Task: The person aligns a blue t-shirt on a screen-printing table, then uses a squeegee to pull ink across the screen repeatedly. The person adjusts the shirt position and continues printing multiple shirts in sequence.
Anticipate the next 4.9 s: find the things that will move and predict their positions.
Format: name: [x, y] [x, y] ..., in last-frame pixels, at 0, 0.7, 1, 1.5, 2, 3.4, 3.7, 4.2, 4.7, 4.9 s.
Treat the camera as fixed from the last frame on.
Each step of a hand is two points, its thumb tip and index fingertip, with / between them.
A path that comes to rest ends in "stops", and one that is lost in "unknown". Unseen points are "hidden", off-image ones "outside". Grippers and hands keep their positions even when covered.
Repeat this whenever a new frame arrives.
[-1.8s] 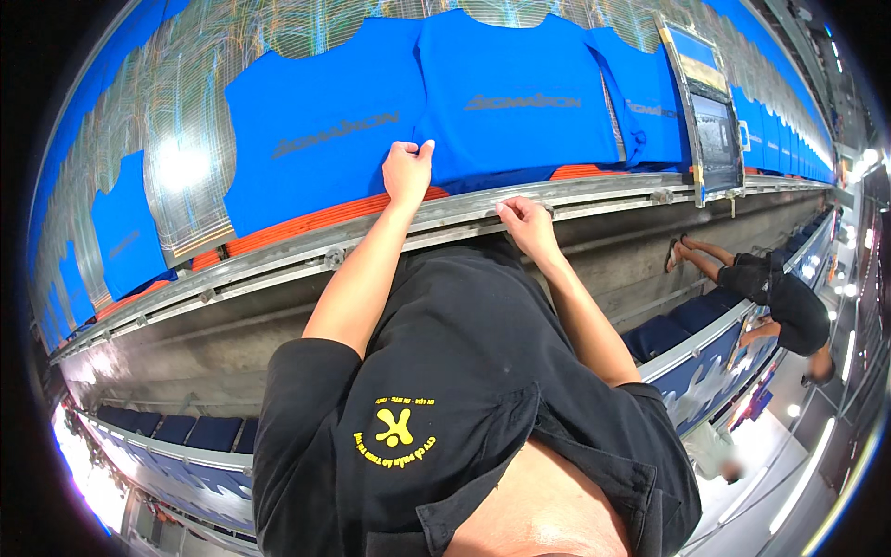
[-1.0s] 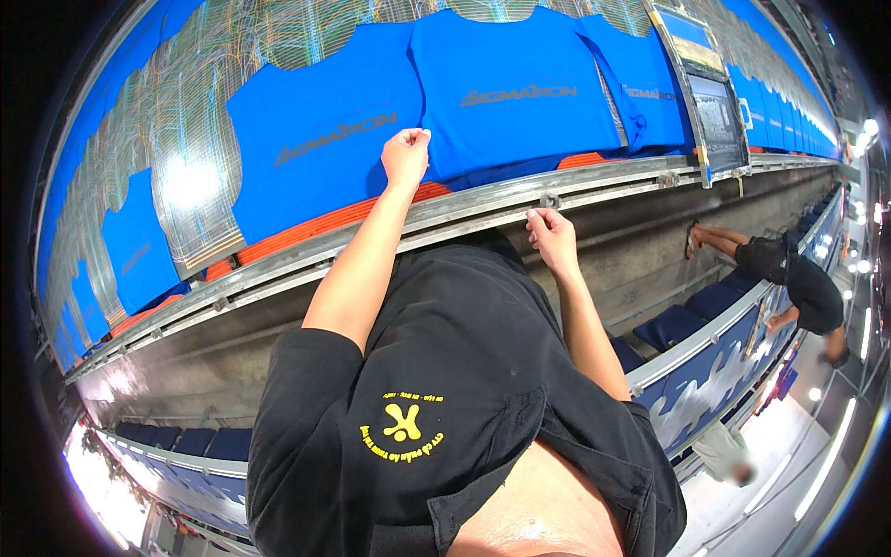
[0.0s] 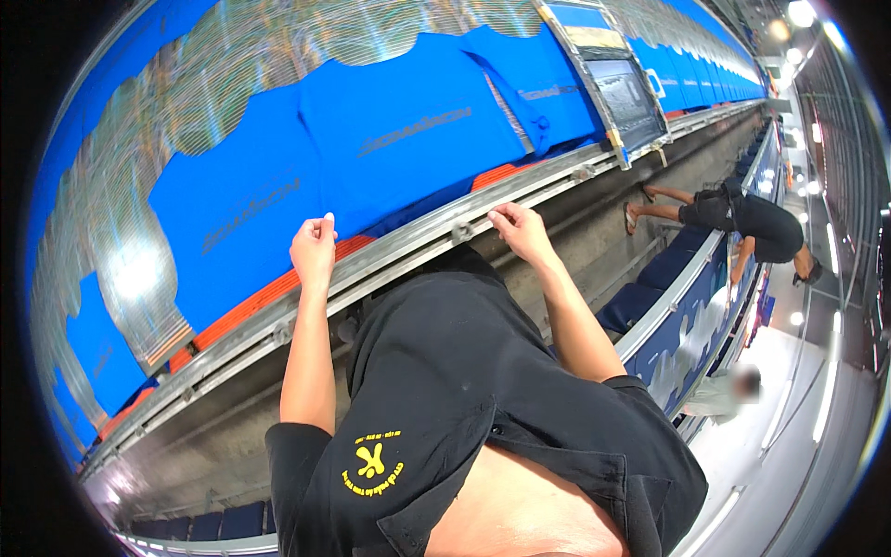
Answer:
metal screen-printing frame: [613, 78] [613, 78] [613, 78] [613, 78] [613, 78] [608, 83] [604, 85] [606, 75] [478, 81] [452, 87]
left hand: [331, 215]/[329, 227] [496, 134]/[495, 144] [491, 138]/[487, 145] [506, 147]/[503, 156] [499, 141]/[497, 158] [582, 119]/[585, 126] [590, 114]/[591, 123] [571, 99]/[563, 109] [391, 138]/[406, 160] [361, 165]/[387, 190]
right hand: [491, 216]/[492, 214] [522, 171]/[518, 166] [550, 165]/[546, 167] [559, 160]/[557, 168] [563, 170]/[560, 175] [638, 70]/[634, 69] [627, 69]/[621, 72] [641, 64]/[636, 61] [550, 51]/[549, 60] [534, 55]/[532, 63]

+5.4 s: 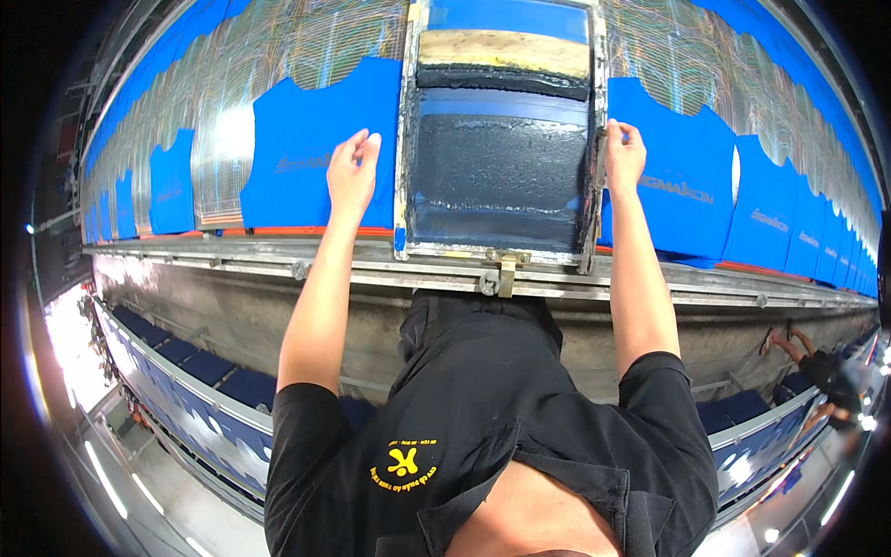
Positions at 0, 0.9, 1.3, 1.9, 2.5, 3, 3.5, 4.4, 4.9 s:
metal screen-printing frame: [501, 123] [501, 121] [497, 127] [497, 127] [497, 127] [497, 127] [497, 127] [497, 127] [487, 139]
wooden squeegee: [503, 56] [500, 53] [506, 72] [500, 120] [500, 217] [503, 109] [499, 212] [497, 119] [489, 233]
left hand: [375, 136]/[366, 134] [466, 57]/[467, 33] [462, 86]/[446, 70] [470, 134]/[444, 120] [452, 222]/[438, 208] [475, 124]/[442, 111] [452, 230]/[444, 209] [474, 135]/[444, 123] [451, 233]/[442, 217]
right hand: [610, 121]/[613, 127] [615, 136]/[623, 139] [591, 100]/[627, 86] [539, 135]/[562, 126] [542, 225]/[562, 217] [542, 125]/[569, 117] [545, 228]/[559, 220] [541, 138]/[571, 130] [584, 166]/[589, 166]

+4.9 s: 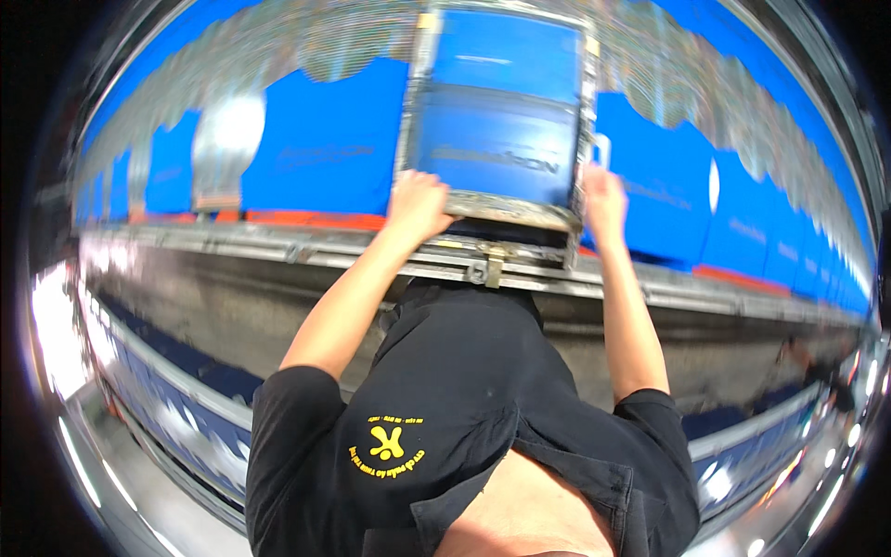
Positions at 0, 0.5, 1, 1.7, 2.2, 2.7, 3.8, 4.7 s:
metal screen-printing frame: [498, 128] [440, 110] [340, 111] [339, 109] [339, 107] [323, 107] stops
wooden squeegee: [490, 210] [442, 208] [324, 172] [327, 193] [341, 104] [337, 99] [338, 90] [323, 173]
left hand: [448, 217]/[442, 200] [418, 219]/[432, 193] [306, 184]/[318, 165] [308, 208]/[319, 184] [328, 113]/[331, 100] [314, 112]/[297, 108] [313, 104]/[294, 99] [297, 184]/[280, 177]
right hand: [581, 171]/[586, 173] [574, 115]/[588, 109] [447, 107]/[458, 106] [447, 103]/[450, 106] [455, 106]/[451, 107] [367, 105]/[391, 85] [372, 98]/[398, 91] [361, 181]/[376, 173]

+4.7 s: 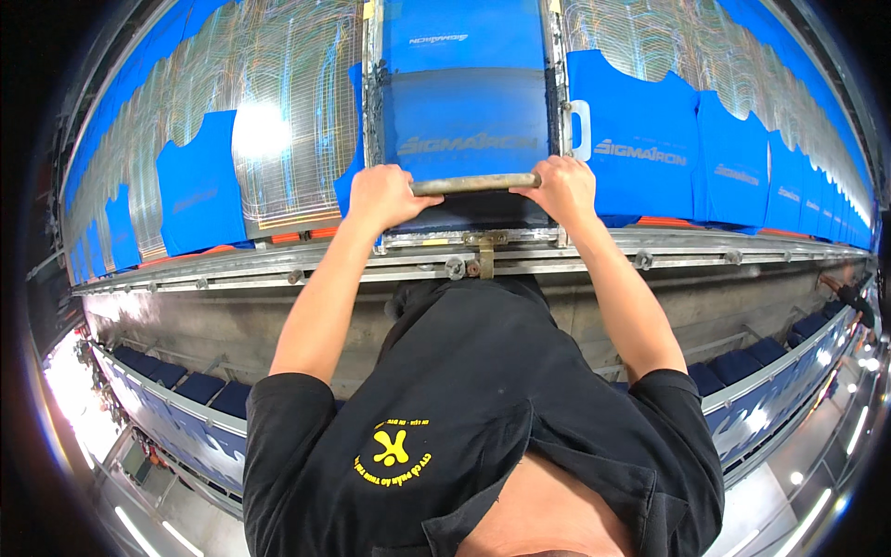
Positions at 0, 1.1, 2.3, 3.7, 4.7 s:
metal screen-printing frame: [466, 104] [464, 98] [212, 166] [202, 171] [197, 180]
wooden squeegee: [471, 185] [476, 203] [240, 239] [192, 188] [176, 249]
left hand: [435, 202]/[401, 196] [432, 226]/[414, 207] [233, 252]/[236, 234] [190, 198]/[191, 183] [172, 256]/[173, 245]
right hand: [520, 190]/[541, 180] [523, 215]/[543, 203] [282, 104]/[301, 93] [235, 144]/[247, 145] [236, 143]/[245, 144]

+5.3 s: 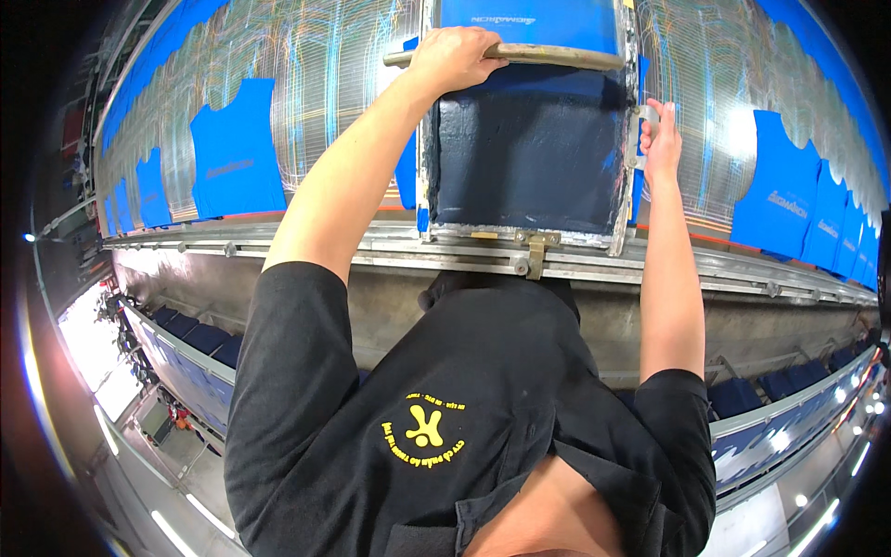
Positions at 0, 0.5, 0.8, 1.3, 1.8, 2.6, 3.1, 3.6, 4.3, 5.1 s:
metal screen-printing frame: [529, 95] [527, 99] [539, 98] [531, 112] [537, 118] [545, 113] [533, 101] stops
wooden squeegee: [507, 54] [511, 161] [526, 48] [445, 0] [425, 63] [463, 122] [544, 82] [532, 74] [528, 187] [532, 72]
left hand: [505, 60]/[490, 47] [507, 174]/[497, 158] [506, 85]/[469, 77] outside [434, 73]/[406, 71] [469, 148]/[445, 143] [527, 93]/[514, 73] [487, 84]/[456, 72] [475, 202]/[465, 180] [496, 79]/[459, 67]
right hand: [671, 104]/[645, 101] [665, 97]/[638, 95] [665, 98]/[640, 96] [658, 104]/[641, 99] [661, 103]/[643, 102] [654, 100]/[639, 92] [671, 107]/[640, 98] [628, 90]/[658, 75] [586, 207]/[590, 187] [581, 86]/[605, 77]

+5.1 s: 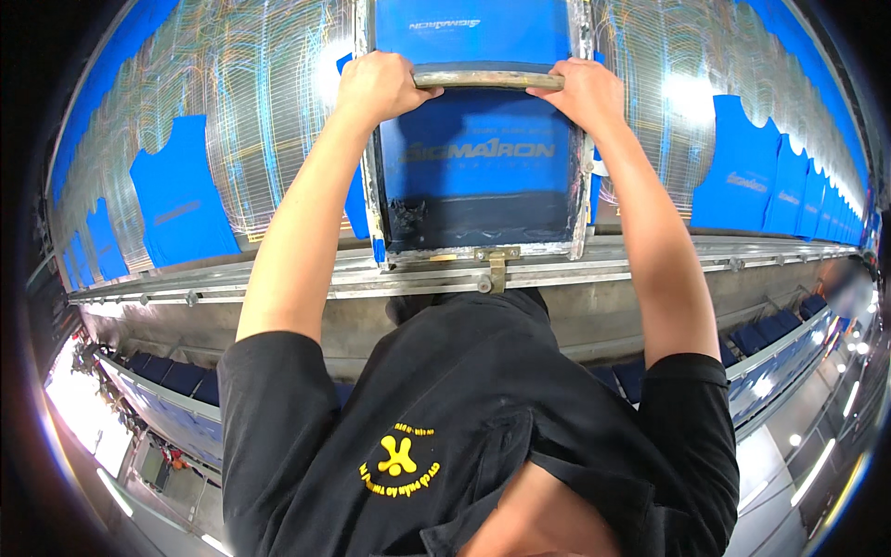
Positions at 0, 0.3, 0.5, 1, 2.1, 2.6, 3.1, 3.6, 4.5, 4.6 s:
metal screen-printing frame: [479, 109] [479, 109] [479, 109] [479, 109] [473, 112] [418, 94] [208, 157] [191, 173] [204, 161] [204, 159]
wooden squeegee: [479, 79] [481, 103] [482, 199] [486, 106] [478, 209] [418, 225] [223, 229] [186, 232] [199, 233] [194, 233]
left hand: [440, 92]/[398, 81] [437, 124]/[408, 107] [426, 221]/[415, 196] [439, 124]/[396, 117] [432, 232]/[424, 207] [404, 236]/[403, 222] [215, 242]/[216, 226] [182, 239]/[177, 229] [194, 246]/[194, 222] [187, 246]/[188, 223]
right hand: [533, 90]/[558, 77] [537, 115]/[554, 99] [543, 213]/[549, 195] [538, 119]/[570, 111] [602, 126]/[608, 118] [584, 68]/[591, 60] [268, 103]/[287, 84] [230, 145]/[245, 125] [233, 141]/[252, 122] [237, 137]/[257, 120]

